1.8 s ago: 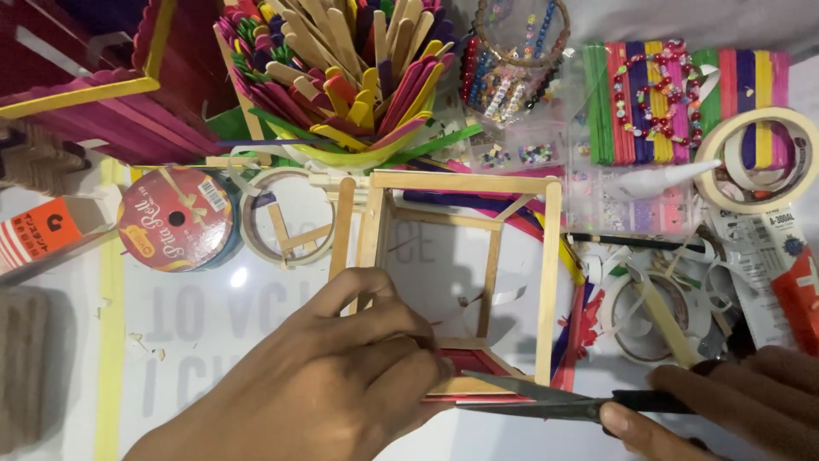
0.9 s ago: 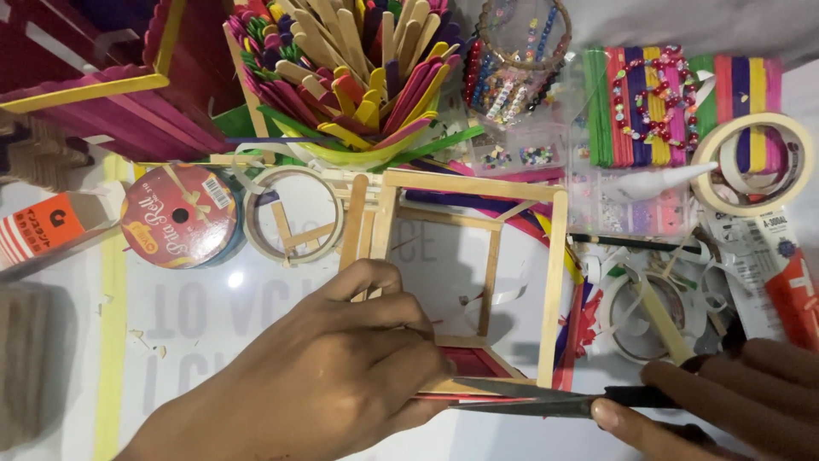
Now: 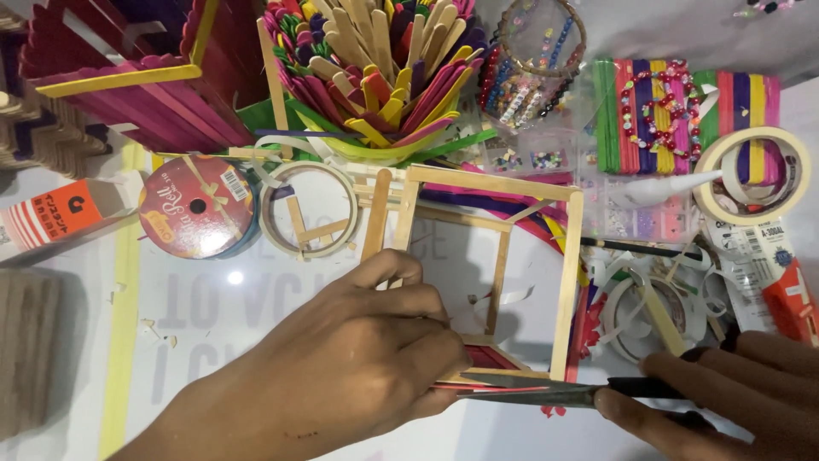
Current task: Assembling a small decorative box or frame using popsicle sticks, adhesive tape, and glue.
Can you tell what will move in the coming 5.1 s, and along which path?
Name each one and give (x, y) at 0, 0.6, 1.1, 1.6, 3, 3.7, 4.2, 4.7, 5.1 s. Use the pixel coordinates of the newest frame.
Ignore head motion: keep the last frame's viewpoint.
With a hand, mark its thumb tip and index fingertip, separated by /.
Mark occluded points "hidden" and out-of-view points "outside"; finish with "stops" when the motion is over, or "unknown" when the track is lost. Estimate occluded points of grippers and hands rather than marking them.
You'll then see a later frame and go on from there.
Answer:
popsicle stick box with red side: (476, 279) (477, 278) (476, 280) (475, 278) (488, 336) (514, 306) (522, 312) (541, 283) (607, 278)
black-handled scissors: (589, 396) (581, 393) (578, 391) (567, 387) (708, 344) (708, 344) (708, 344) hidden hidden
left hand: (479, 377)/(430, 363) (481, 371)/(425, 362) (480, 365)/(423, 367) (488, 372)/(431, 363) (518, 444)/(481, 437) outside/(492, 446) outside/(486, 458) (465, 454)/(392, 393) (519, 456)/(472, 390)
right hand: (642, 444)/(601, 391) (628, 440)/(588, 392) outside/(587, 391) (621, 458)/(577, 395) outside/(576, 456) (590, 402)/(551, 382) (625, 410)/(568, 430) (667, 385)/(641, 345) (621, 404)/(627, 349)

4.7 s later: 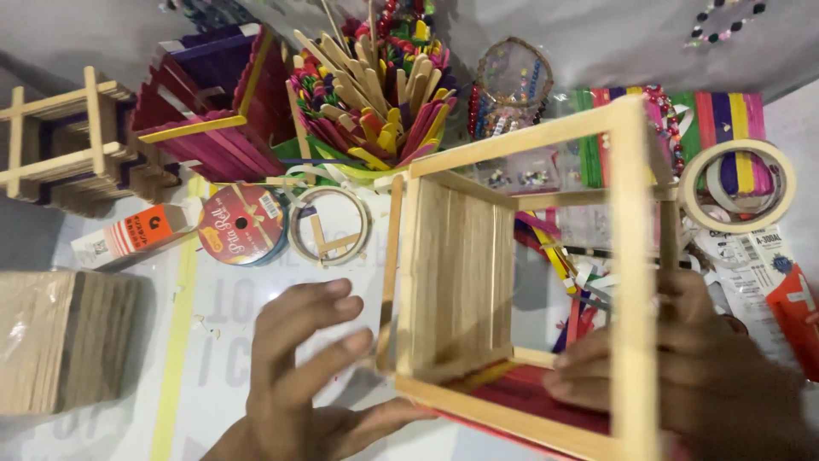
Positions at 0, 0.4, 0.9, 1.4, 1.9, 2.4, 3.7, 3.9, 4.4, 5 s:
popsicle stick box with red side: (525, 282) (554, 261) (532, 292) (478, 261) (439, 232) (438, 231) (444, 247) (459, 242) (513, 260) (489, 266)
left hand: (436, 411)/(365, 340) (463, 392)/(428, 341) (424, 387)/(408, 336) (445, 363)/(421, 337) (425, 327)/(412, 305) (411, 334)/(355, 280) (469, 333)/(434, 327) (474, 347)/(446, 339) (410, 358)/(322, 117) (397, 264)/(363, 149)
right hand: (639, 371)/(618, 337) (587, 382)/(592, 333) (585, 346)/(605, 319) (500, 376)/(496, 300) (544, 293)/(541, 278) (559, 307)/(546, 285) (526, 344)/(528, 308) (537, 370)/(542, 318) (609, 308)/(597, 276) (623, 253)/(598, 180)

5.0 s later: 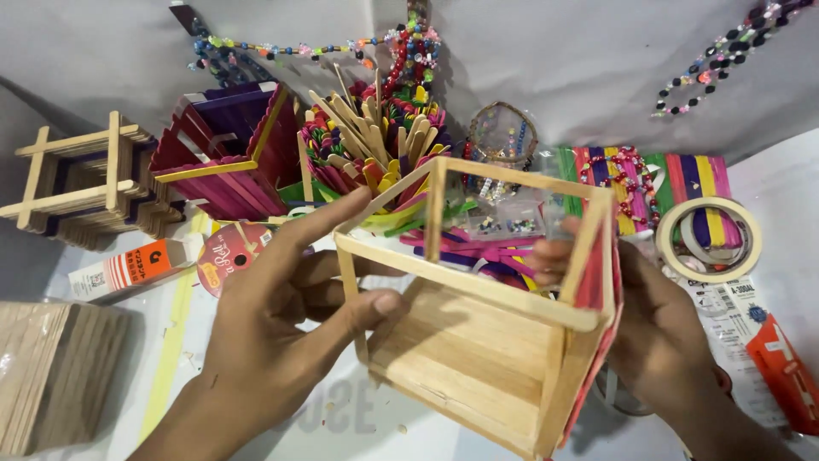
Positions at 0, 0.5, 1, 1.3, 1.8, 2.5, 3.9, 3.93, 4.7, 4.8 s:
popsicle stick box with red side: (480, 307) (399, 266) (463, 328) (502, 340) (455, 366) (282, 370) (315, 344) (315, 343) (335, 343) (325, 346)
left hand: (394, 303)/(367, 197) (444, 375)/(425, 289) (461, 443)/(461, 347) (359, 373)/(380, 326) (421, 292)/(413, 303) (318, 287)/(340, 297) (319, 234)/(339, 231) (317, 234)/(336, 231) (352, 241)/(370, 254) (355, 246)/(378, 250)
right hand: (604, 298)/(579, 229) (533, 351)/(560, 228) (556, 297)/(553, 279) (579, 275)/(584, 261) (559, 348)/(559, 318) (491, 393)/(450, 376) (523, 371)/(490, 333) (518, 374)/(481, 336) (478, 349)/(458, 333) (468, 350)/(461, 344)

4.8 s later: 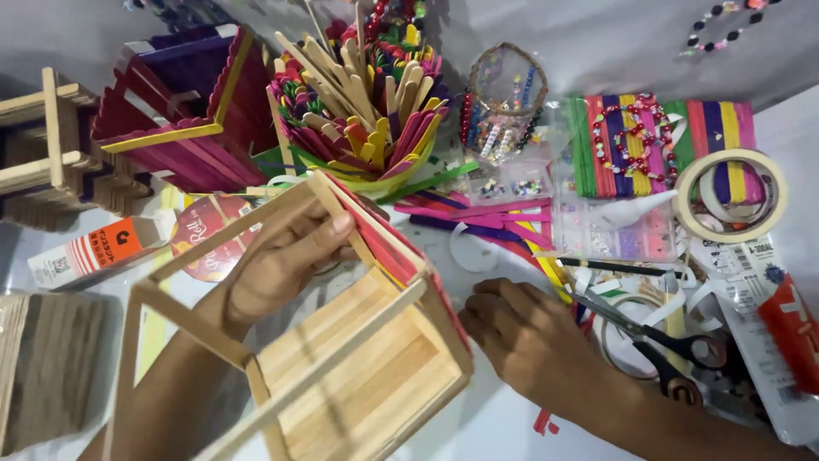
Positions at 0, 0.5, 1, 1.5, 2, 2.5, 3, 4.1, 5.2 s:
popsicle stick box with red side: (320, 333) (331, 341) (322, 354) (338, 356) (352, 366) (348, 379) (360, 375) (363, 377) (377, 362)
left hand: (347, 221)/(373, 224) (364, 237)/(392, 242) (349, 232)/(361, 243) (341, 256)/(345, 256) (345, 272)/(359, 266) (361, 297)/(378, 293) (367, 313)/(379, 291) (352, 311)/(361, 284) (351, 294)/(360, 276)
right hand: (474, 326)/(466, 320) (467, 323)/(474, 320) (481, 313)/(462, 317) (487, 323)/(503, 344) (469, 337)/(463, 341) (473, 320)/(467, 313) (486, 321)/(478, 323) (485, 292)/(488, 307) (567, 333)/(540, 335)

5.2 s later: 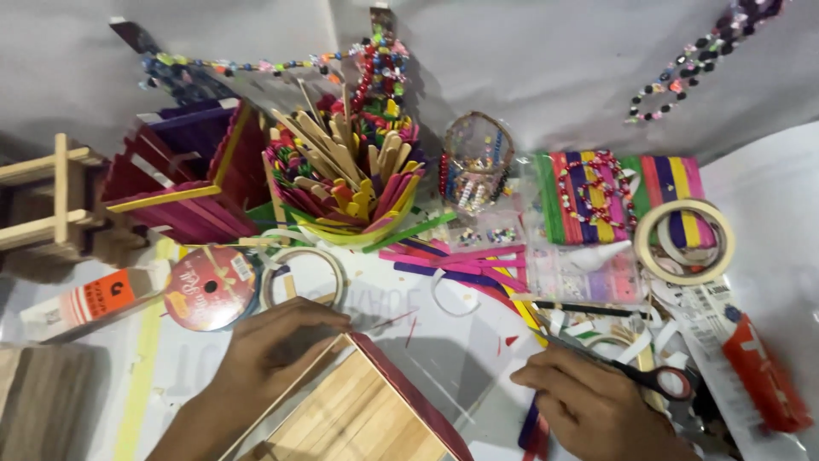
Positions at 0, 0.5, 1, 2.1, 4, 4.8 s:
popsicle stick box with red side: (358, 410) (354, 410) (357, 414) (199, 376) stops
thin pink stick: hidden hidden hidden hidden (488, 368) (437, 393)
left hand: (335, 342)/(344, 324) (338, 354)/(351, 328) (343, 345)/(354, 328) (315, 217)/(309, 213) unknown
right hand: (542, 377)/(517, 378) (516, 393)/(550, 414) (529, 376)/(536, 368) (394, 205)/(385, 213) (536, 378)/(534, 362) (541, 440)/(554, 431)

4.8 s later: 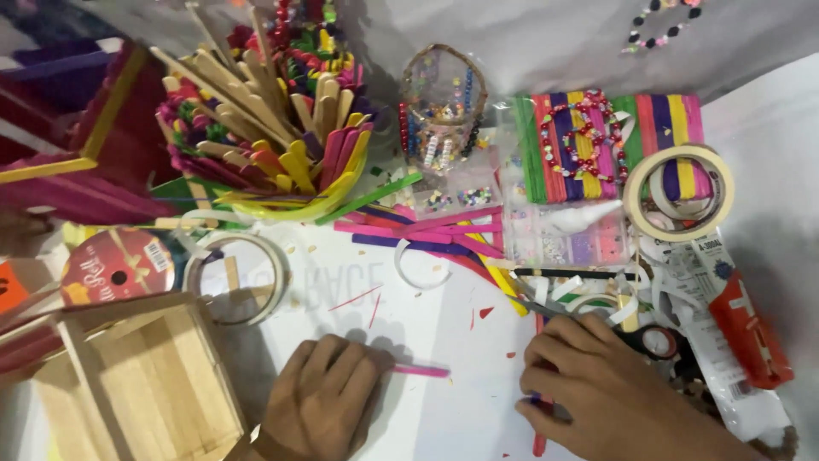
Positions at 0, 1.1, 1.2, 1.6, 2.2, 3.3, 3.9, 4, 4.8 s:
thin pink stick: (407, 369) (429, 366) (426, 366) (424, 367) (422, 367) (416, 369) hidden hidden hidden
white tape roll: hidden (604, 335) (604, 335) (604, 335) (604, 335) (584, 309) (485, 348) (448, 394) (473, 397)
left hand: (374, 375)/(379, 359) (400, 372)/(402, 363) (398, 377)/(405, 362) (400, 369)/(400, 363) (393, 379)/(406, 360) (411, 382)/(410, 330) (430, 406)/(436, 340) (440, 400)/(459, 376) (434, 399)/(450, 360)
right hand: (518, 407)/(532, 396) (735, 277)/(713, 238) (718, 282)/(687, 247) (739, 282)/(723, 254) (615, 301)/(611, 285) (640, 294)/(638, 289) (530, 332)/(510, 296) unknown

